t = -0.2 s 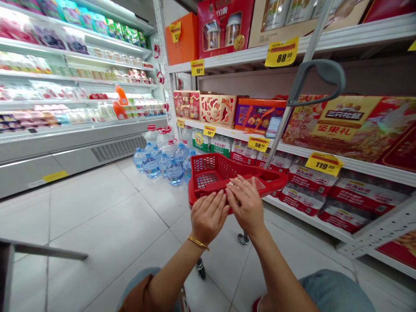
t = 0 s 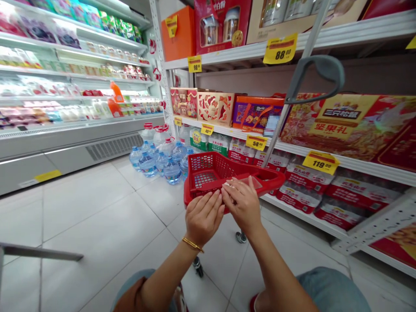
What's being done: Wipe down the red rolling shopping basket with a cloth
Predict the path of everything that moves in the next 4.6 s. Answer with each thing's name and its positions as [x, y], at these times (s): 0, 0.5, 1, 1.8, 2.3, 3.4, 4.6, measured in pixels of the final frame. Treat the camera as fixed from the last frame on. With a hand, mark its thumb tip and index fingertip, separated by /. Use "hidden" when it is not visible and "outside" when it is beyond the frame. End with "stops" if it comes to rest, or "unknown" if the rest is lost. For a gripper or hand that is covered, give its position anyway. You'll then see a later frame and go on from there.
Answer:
small white cloth: [232, 187] [240, 185] [260, 181] [239, 188] [244, 188] [231, 188] [258, 184]
right hand: [223, 191]/[222, 188] [234, 188]/[231, 185] [253, 182]/[251, 179] [233, 190]/[230, 188] [240, 188]/[237, 186] [222, 188]/[219, 186] [252, 181]/[248, 181]

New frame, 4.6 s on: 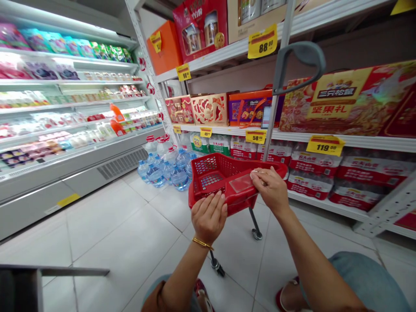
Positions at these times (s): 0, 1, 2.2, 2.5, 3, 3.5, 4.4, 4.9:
red rolling shopping basket: [227, 178] [229, 177] [229, 179] [229, 177] [230, 177] [230, 178] [226, 183] [223, 186]
small white cloth: [260, 178] [240, 183] [264, 177] [233, 186] [240, 186] [258, 179] [254, 185] [247, 191]
left hand: [224, 205]/[227, 195] [222, 204]/[227, 196] [221, 204]/[225, 196] [221, 205]/[225, 196] [221, 204]/[225, 197] [220, 204]/[224, 197] [202, 207]/[209, 200] [190, 209]/[197, 203]
right hand: [253, 176]/[250, 176] [234, 184]/[231, 184] [258, 175]/[254, 174] [227, 190]/[224, 188] [233, 186]/[231, 186] [252, 176]/[248, 177] [249, 180]/[246, 180] [242, 186]/[241, 186]

